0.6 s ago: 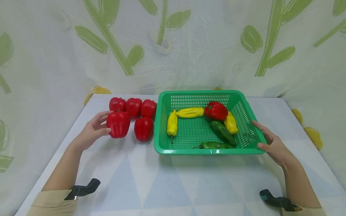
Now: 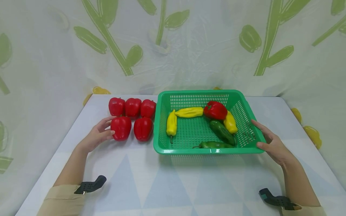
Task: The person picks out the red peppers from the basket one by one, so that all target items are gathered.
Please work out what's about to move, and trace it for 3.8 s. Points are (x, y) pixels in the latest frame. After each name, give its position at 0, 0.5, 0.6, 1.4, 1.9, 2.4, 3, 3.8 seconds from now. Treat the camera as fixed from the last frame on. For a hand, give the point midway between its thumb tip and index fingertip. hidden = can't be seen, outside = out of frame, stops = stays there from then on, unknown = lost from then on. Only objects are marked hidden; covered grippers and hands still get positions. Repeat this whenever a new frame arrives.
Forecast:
left hand: (115, 125) (117, 126) (116, 126) (117, 126) (114, 120) (119, 110) (137, 100) unknown

